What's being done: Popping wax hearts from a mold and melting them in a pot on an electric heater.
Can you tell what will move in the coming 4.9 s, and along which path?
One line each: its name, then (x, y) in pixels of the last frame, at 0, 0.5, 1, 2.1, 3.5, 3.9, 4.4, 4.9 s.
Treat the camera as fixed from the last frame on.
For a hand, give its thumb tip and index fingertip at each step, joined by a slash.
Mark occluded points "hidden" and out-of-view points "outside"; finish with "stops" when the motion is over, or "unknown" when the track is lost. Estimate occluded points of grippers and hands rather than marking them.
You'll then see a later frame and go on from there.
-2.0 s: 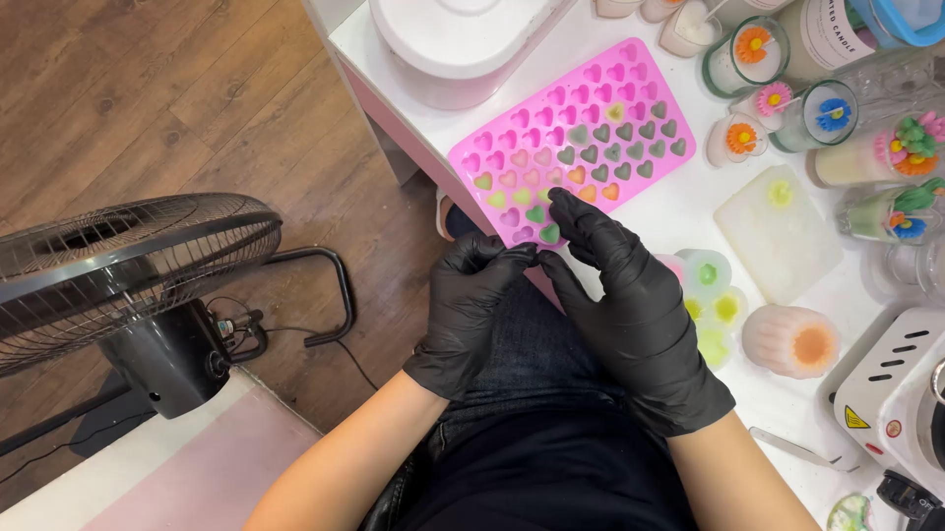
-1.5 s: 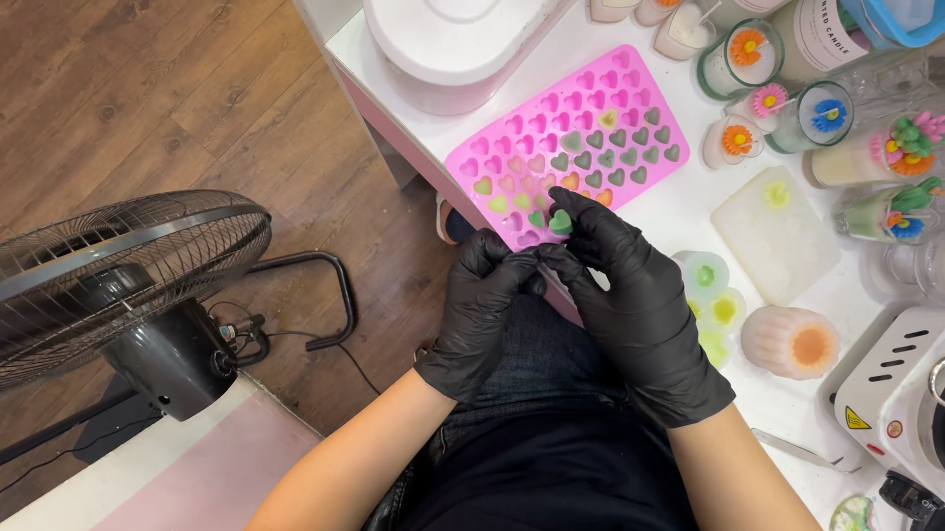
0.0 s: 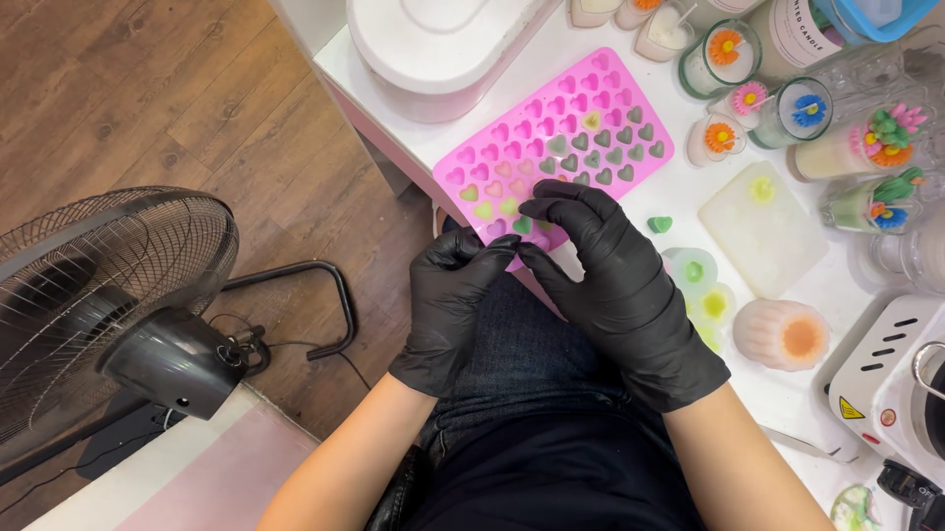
green wax heart: (521, 224) (521, 224) (521, 224) (521, 231) hidden (694, 261) (666, 286) (557, 291)
pink silicone heart mold: (554, 155) (549, 159) (553, 163) (550, 158) (573, 157) (570, 147) stops
left hand: (506, 248)/(497, 260) (499, 245)/(488, 250) (497, 246)/(477, 241) (494, 243)/(489, 210) (512, 258)/(467, 241) (537, 274)/(534, 241) (510, 274)/(535, 241) (522, 267)/(527, 239)
right hand: (521, 259)/(533, 208) (519, 260)/(530, 179) (513, 261)/(572, 150) (504, 261)/(513, 193) (745, 223)/(710, 225) (653, 273)/(656, 246) (629, 303)/(627, 271) (534, 310)/(533, 278)

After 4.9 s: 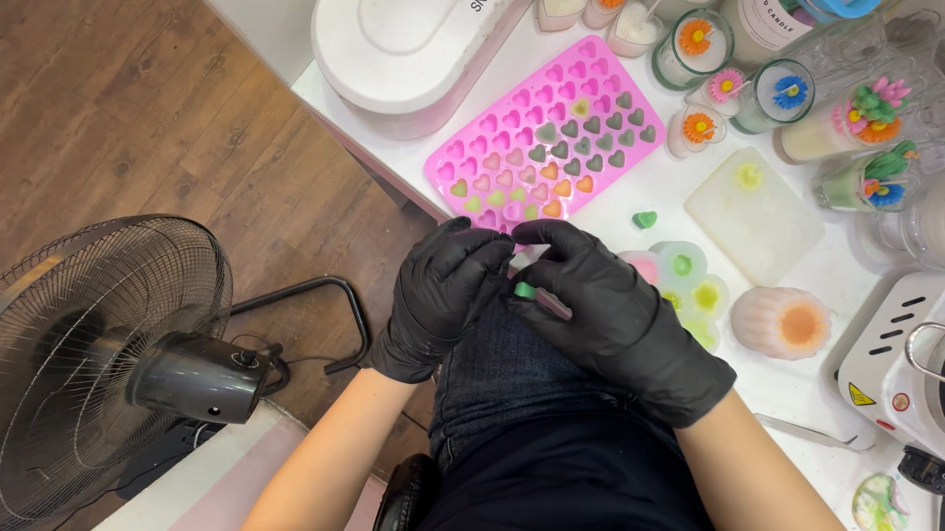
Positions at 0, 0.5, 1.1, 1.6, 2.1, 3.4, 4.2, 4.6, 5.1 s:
green wax heart: (524, 291) (528, 274) (587, 266) (706, 382) (766, 433) (711, 384) stops
pink silicone heart mold: (543, 146) (549, 145) (556, 119) stops
left hand: (505, 271)/(503, 243) (506, 274)/(508, 247) (500, 293)/(493, 254) (705, 413)/(731, 362) (763, 451)/(821, 419) (696, 395)/(734, 351) (682, 389)/(706, 362) (691, 393)/(712, 353) (677, 380)/(696, 366)
right hand: (518, 313)/(513, 280) (522, 293)/(522, 264) (568, 280)/(547, 261) (732, 347)/(703, 340) (727, 449)/(719, 409) (717, 458)/(726, 431) (676, 425)/(724, 369) (702, 422)/(764, 377) (659, 421)/(699, 366)

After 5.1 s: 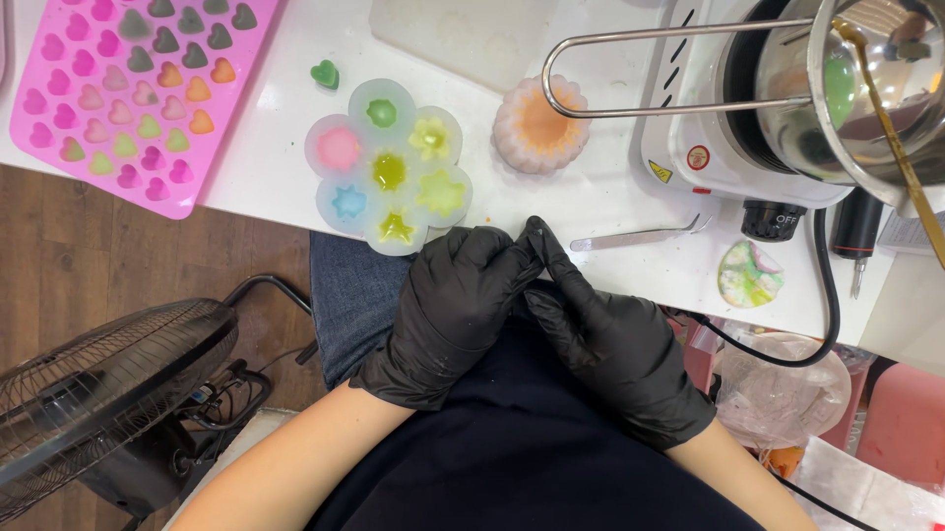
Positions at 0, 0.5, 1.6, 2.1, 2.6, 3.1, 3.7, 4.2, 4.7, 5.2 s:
green wax heart: (543, 247) (548, 244) hidden (582, 269) (584, 281) (603, 337) (573, 333) (552, 330) (570, 310) (572, 322)
left hand: (515, 268)/(525, 243) (512, 281)/(521, 254) (552, 268)/(566, 215) (569, 287)/(587, 244) (571, 293)/(594, 255) (574, 337)/(582, 315) (563, 349)/(573, 291) (540, 332)/(558, 276) (569, 321)/(597, 245) (573, 348)/(595, 232)
right hand: (542, 311)/(547, 233) (539, 317)/(531, 241) (585, 296)/(608, 218) (628, 321)/(636, 243) (606, 331)/(632, 257) (579, 370)/(590, 294) (550, 379)/(558, 311) (563, 362)/(568, 304) (606, 308)/(630, 270) (580, 378)/(604, 281)

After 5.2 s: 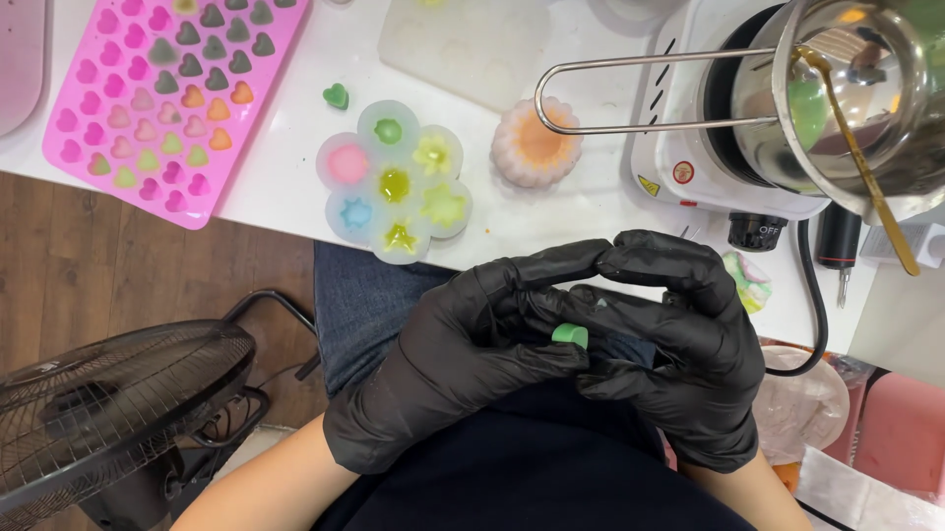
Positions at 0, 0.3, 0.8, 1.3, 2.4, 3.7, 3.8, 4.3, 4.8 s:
green wax heart: (570, 336) (579, 345) (584, 355) (573, 332) (572, 313) (569, 335) (582, 349) hidden hidden
left hand: (572, 361)/(589, 252) (574, 365)/(588, 236) (569, 373)/(590, 247) (561, 355)/(588, 280) (545, 314)/(576, 292) (597, 374)/(597, 309) (613, 393)/(618, 319) (926, 68)/outside (249, 65)/outside
right hand: (580, 391)/(599, 297) (568, 402)/(566, 302) (567, 389)/(579, 316) (674, 308)/(656, 280) (575, 332)/(600, 292) (635, 267)/(583, 293) (634, 308)/(595, 296) (603, 337)/(582, 337) (634, 311)/(618, 309)

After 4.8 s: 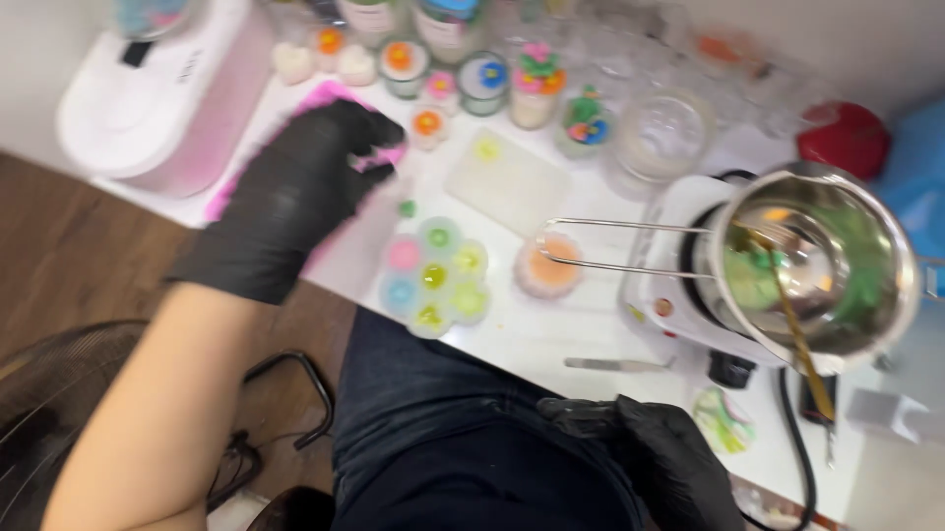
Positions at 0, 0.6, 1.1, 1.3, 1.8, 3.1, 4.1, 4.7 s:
green wax heart: (406, 208) (415, 174) (560, 292) (580, 318) (590, 326) hidden hidden hidden
long gold spoon: (793, 327) (793, 327) (793, 327) (793, 327) (793, 327) (793, 327) (933, 373) (890, 310)
left hand: (388, 175)/(395, 140) (420, 184)/(428, 147) (526, 277)/(588, 258) (544, 307)/(605, 292) (564, 306)/(622, 306) (712, 254)/(755, 169) (685, 307)/(673, 254) (682, 312)/(681, 255)
right hand: (638, 413)/(624, 409) (635, 405)/(622, 398) (636, 414)/(610, 397) (663, 421)/(647, 398) (651, 417)/(639, 397) (900, 452)/(922, 463) outside (881, 351)/(929, 348)

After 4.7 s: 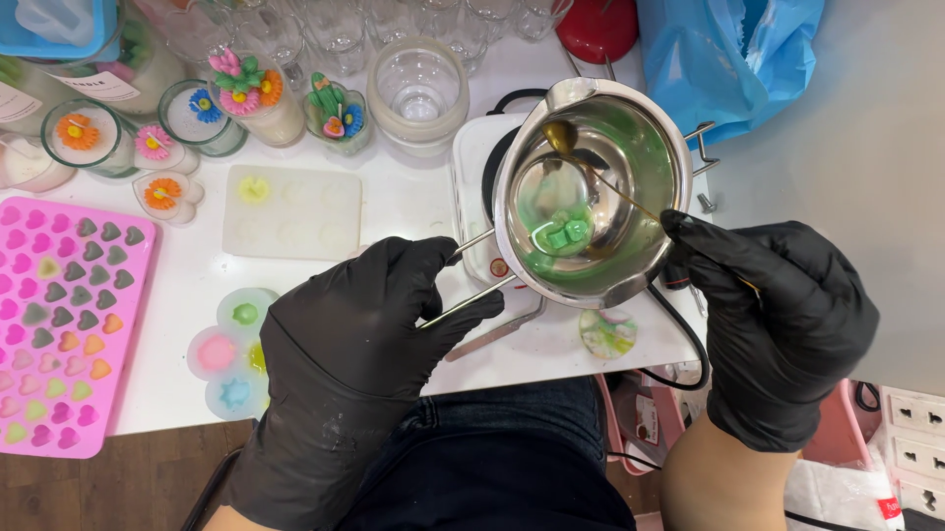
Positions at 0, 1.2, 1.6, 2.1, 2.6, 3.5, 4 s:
long gold spoon: (650, 214) (688, 273) (684, 282) (671, 280) (670, 279) (671, 280) (684, 272)
right hand: (674, 244)/(703, 227) (760, 294)/(780, 298) (752, 310)/(778, 317) (728, 297)/(747, 299) (726, 295)/(746, 298) (726, 293)/(739, 299) (749, 287)/(752, 299)

